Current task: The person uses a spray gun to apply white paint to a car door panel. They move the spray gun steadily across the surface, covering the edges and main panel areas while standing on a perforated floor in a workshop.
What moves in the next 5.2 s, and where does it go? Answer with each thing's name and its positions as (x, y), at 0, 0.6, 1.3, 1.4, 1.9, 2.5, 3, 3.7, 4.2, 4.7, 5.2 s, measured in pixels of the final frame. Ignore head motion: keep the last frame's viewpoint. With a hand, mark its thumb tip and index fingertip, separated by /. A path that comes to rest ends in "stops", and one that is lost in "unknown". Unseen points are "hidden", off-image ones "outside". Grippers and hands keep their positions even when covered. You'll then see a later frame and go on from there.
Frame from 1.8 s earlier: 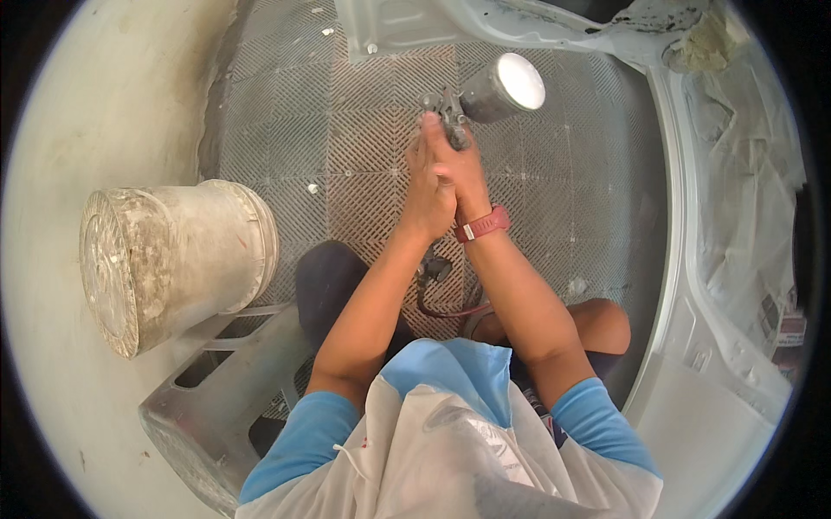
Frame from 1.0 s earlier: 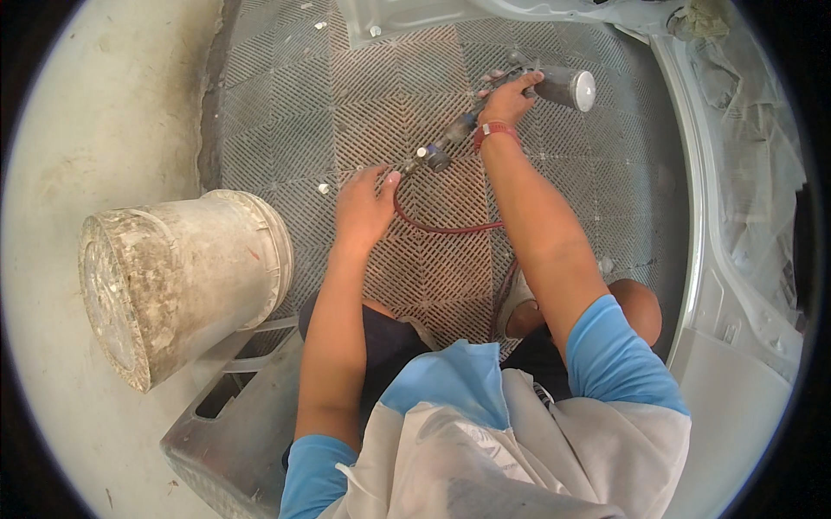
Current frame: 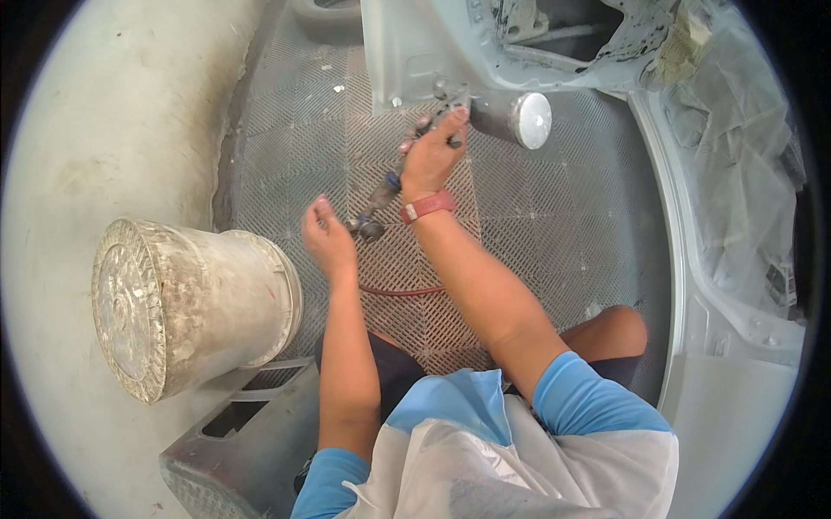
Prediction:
metal spray gun with paint cup: (458, 110) outside outside outside (351, 12) (634, 11) (527, 58) (520, 130) (615, 121) (660, 136) (571, 134)
red air hose: (403, 292) (340, 327) (645, 286) (641, 286) (544, 352) (532, 320) (459, 315) (488, 314) (551, 269) (563, 206) (546, 245)
left hand: (323, 202)/(323, 199) (312, 269)/(290, 257) (367, 233)/(362, 233) (365, 232)/(361, 233) (366, 233)/(359, 236) (361, 231)/(355, 234) (356, 236)/(348, 239) (381, 252)/(368, 254) (561, 298)/(550, 294) (557, 235)/(554, 231) (555, 300)/(533, 296)
right hand: (463, 107)/(439, 104) outside unknown

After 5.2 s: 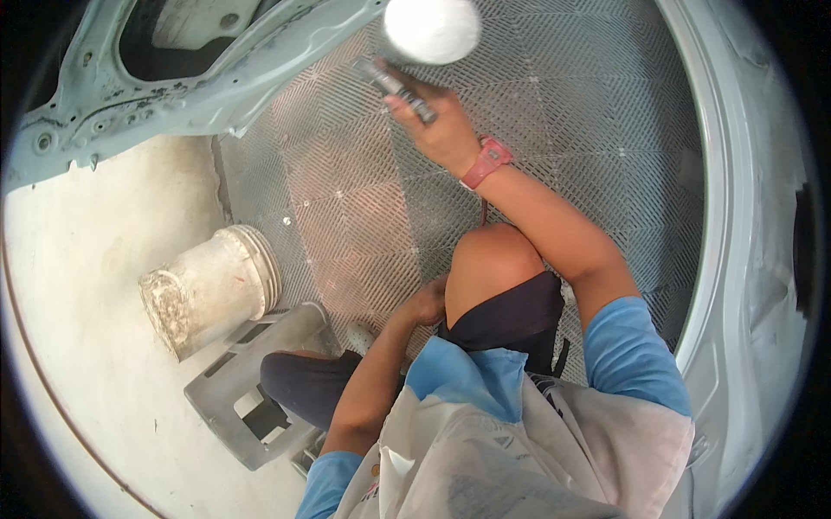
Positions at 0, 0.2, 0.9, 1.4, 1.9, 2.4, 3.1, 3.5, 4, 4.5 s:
metal spray gun with paint cup: (408, 80) (346, 96) (611, 12) (584, 12) (373, 101) (493, 33) outside (677, 18) (717, 317) outside
red air hose: (484, 211) (466, 216) (485, 156) (496, 162) (402, 269) (433, 232) (521, 152) (482, 163) (447, 351) outside
left hand: (468, 296)/(462, 276) (458, 303)/(450, 286) (475, 202)/(471, 179) (469, 213)/(473, 206) (384, 318)/(386, 308) (413, 283)/(411, 267) (471, 190)/(479, 192) (440, 201)/(440, 206) (408, 216)/(414, 183) unknown
right hand: (385, 100)/(383, 71) (342, 123)/(335, 99) (613, 4)/(591, 4) outside (360, 118)/(354, 94) (479, 35)/(470, 47) outside (666, 5)/(671, 15) (718, 288)/(729, 308) outside

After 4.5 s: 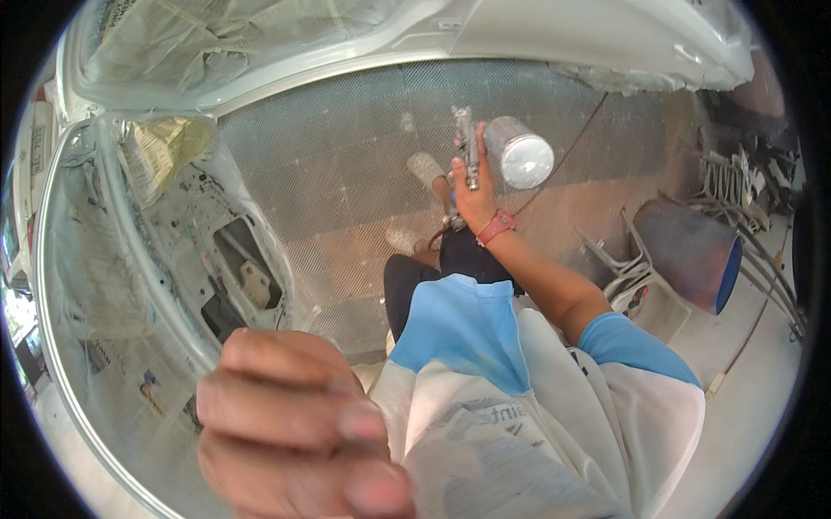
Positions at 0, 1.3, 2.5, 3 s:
metal spray gun with paint cup: (475, 149) (438, 57) (508, 172) (712, 189)
red air hose: (535, 195) (388, 164) (604, 140) (610, 248)
left hand: (384, 492)/(358, 504) (428, 297)/(423, 303) (398, 318)/(393, 312) (417, 296)/(403, 293)
right hand: (452, 161)/(475, 128) (422, 56)/(442, 51) (489, 180)/(512, 154) (702, 186)/(716, 170)

